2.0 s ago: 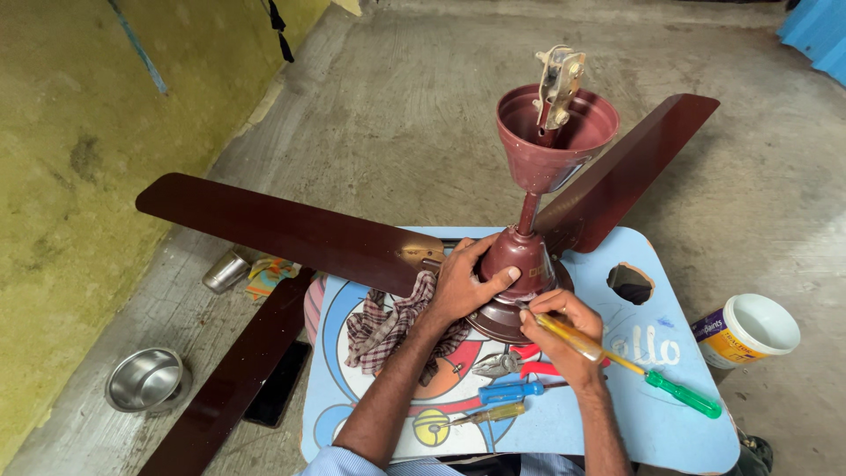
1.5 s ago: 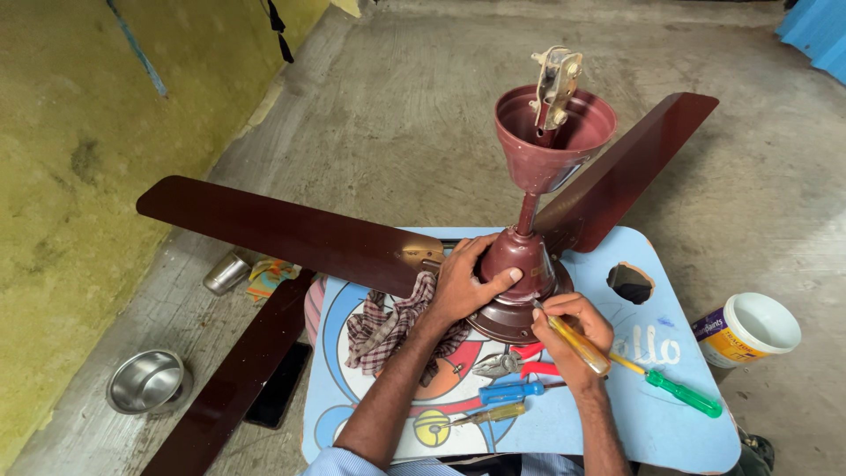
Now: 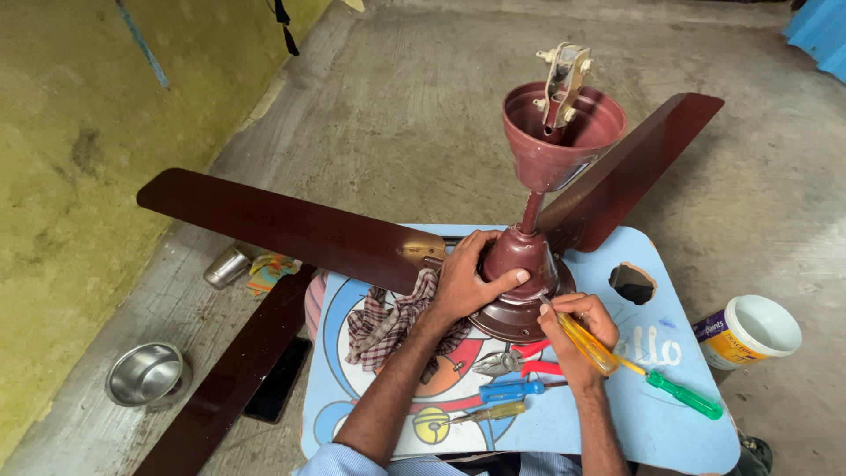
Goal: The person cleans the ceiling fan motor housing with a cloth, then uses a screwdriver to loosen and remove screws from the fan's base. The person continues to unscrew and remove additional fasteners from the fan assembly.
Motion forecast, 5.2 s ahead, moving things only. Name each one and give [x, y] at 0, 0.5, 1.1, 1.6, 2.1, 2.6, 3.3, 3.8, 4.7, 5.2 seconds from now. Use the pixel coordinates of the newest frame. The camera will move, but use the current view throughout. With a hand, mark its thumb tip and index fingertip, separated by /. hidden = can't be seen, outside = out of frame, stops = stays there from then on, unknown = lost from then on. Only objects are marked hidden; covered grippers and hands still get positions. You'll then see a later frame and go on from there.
large amber-handled screwdriver: [580, 337] [588, 332] [584, 339] [593, 331] [574, 338] [552, 350] [574, 334] [575, 318] [586, 319] [591, 331]
right hand: [546, 309]/[561, 308] [553, 305]/[566, 304] [549, 306]/[563, 309] [559, 302]/[570, 305] [536, 315]/[549, 313] [519, 326]/[531, 322] [534, 308]/[542, 312] [532, 297]/[543, 306] [546, 294]/[554, 303] [553, 299]/[560, 308]

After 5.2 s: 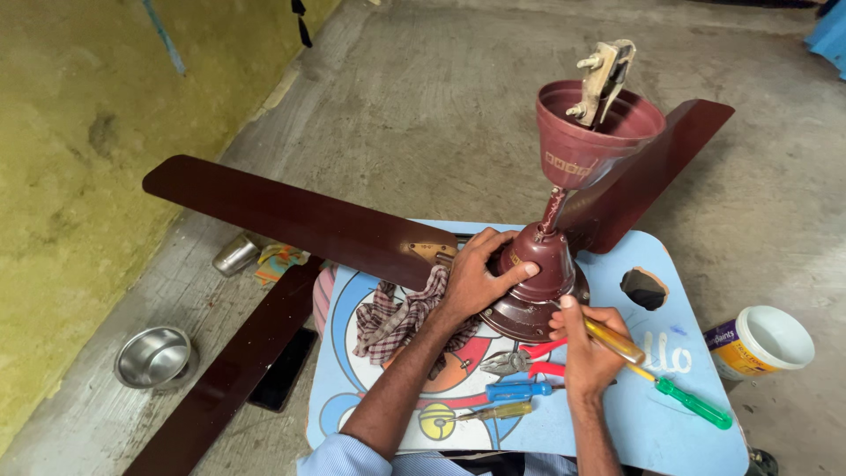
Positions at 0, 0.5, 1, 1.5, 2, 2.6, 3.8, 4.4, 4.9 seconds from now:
large amber-handled screwdriver: [605, 335] [604, 335] [601, 335] [612, 328] [602, 326] [582, 345] [575, 348] [591, 346] [601, 345]
left hand: [535, 273]/[518, 236] [536, 274]/[518, 237] [538, 276]/[514, 239] [539, 278]/[514, 239] [538, 277]/[514, 239] [537, 277]/[514, 239] [540, 276]/[512, 239] [540, 282]/[508, 238] [543, 291]/[514, 235]
right hand: [568, 300]/[573, 311] [567, 301]/[573, 311] [563, 302]/[571, 309] [575, 297]/[577, 307] [563, 298]/[567, 307] [548, 316]/[557, 311] [548, 316]/[557, 311] [560, 319]/[566, 305] [570, 316]/[583, 312]

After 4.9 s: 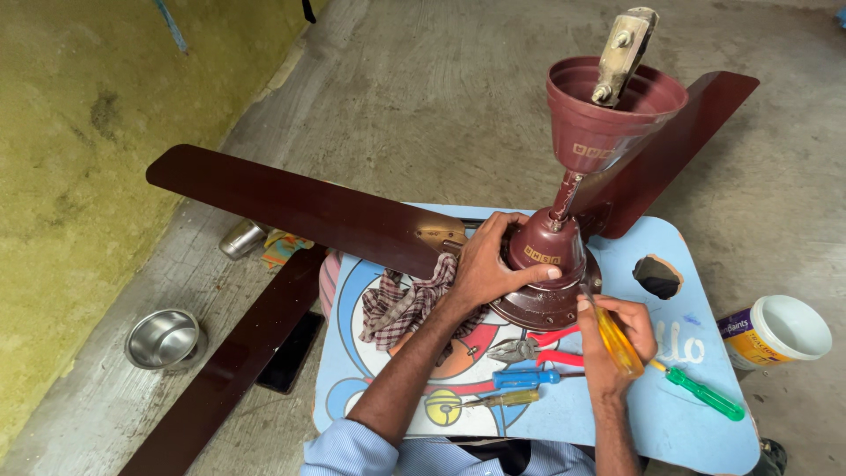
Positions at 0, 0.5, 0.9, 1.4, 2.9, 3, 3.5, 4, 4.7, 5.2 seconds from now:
large amber-handled screwdriver: [612, 335] [612, 332] [634, 330] [631, 324] [587, 303] [587, 304] [590, 305] [590, 306] [585, 303] [600, 306]
checkered cloth: [402, 305] [402, 305] [442, 304] [524, 280] [488, 238] [529, 233] [498, 264] [516, 268] [507, 261] [499, 255]
left hand: [554, 279]/[525, 221] [552, 275]/[525, 218] [428, 314]/[419, 274] [519, 281]/[521, 275] [487, 182]/[497, 164] [541, 196]/[533, 167] [507, 275]/[498, 250] [526, 232]/[507, 212] [522, 294]/[531, 269] [516, 230]/[516, 190]
right hand: [581, 304]/[594, 301] [580, 300]/[594, 297] [614, 294]/[608, 287] [616, 291]/[611, 286] [548, 288]/[570, 277] [547, 287]/[571, 274] [549, 287]/[571, 276] [550, 288]/[572, 277] [550, 288]/[568, 278] [583, 279]/[576, 269]

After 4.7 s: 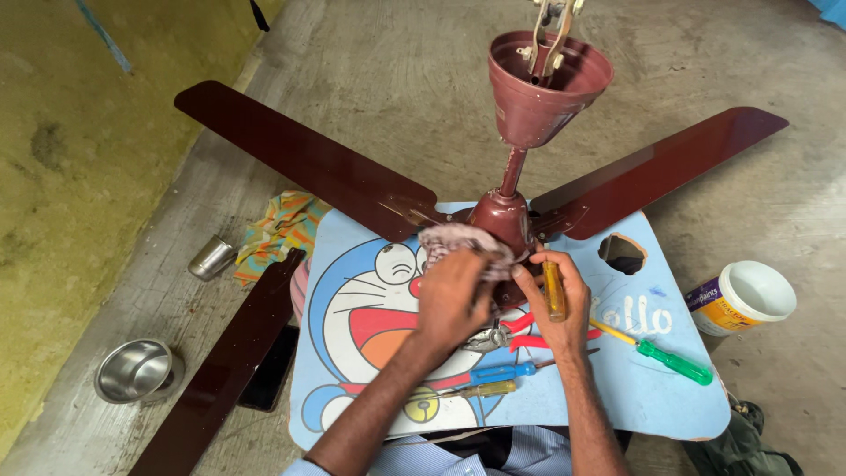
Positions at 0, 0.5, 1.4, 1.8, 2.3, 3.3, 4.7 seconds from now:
large amber-handled screwdriver: [553, 284] [566, 285] [541, 312] stops
left hand: [488, 281]/[493, 255] [478, 218]/[475, 178] [493, 250]/[491, 189] [497, 252]/[491, 192] [497, 253]/[486, 190] [501, 256]/[485, 195] [503, 258]/[483, 195]
right hand: [518, 273]/[535, 262] [547, 261]/[541, 252] [518, 294]/[526, 282] stops

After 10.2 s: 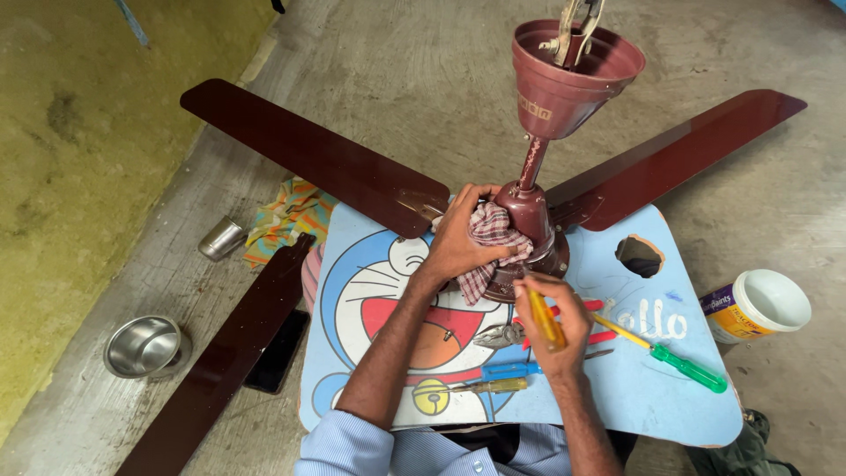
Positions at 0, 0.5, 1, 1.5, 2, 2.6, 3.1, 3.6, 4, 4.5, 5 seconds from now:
large amber-handled screwdriver: [542, 313] [566, 297] [557, 308] [570, 298] [583, 293] [583, 296] [587, 291] [580, 299] [569, 302] [586, 302] [554, 186]
checkered cloth: [490, 242] [490, 241] [490, 240] [490, 241] [490, 240] [492, 242] [492, 243] [492, 242] [491, 242] [489, 240] [465, 242]
left hand: [511, 255]/[501, 191] [510, 255]/[500, 190] [510, 254]/[500, 190] [510, 255]/[499, 191] [510, 253]/[499, 189] [512, 255]/[498, 189] [518, 254]/[496, 190] [520, 254]/[496, 191] [518, 253]/[495, 188] [517, 256]/[497, 189] [463, 236]/[500, 186]
right hand: [524, 293]/[533, 280] [545, 281]/[551, 267] [535, 289]/[539, 273] [546, 277]/[548, 264] [555, 273]/[555, 263] [555, 273]/[555, 266] [558, 268]/[558, 261] [548, 276]/[548, 271] [540, 280]/[540, 274] [563, 276]/[562, 270] [513, 182]/[525, 164]

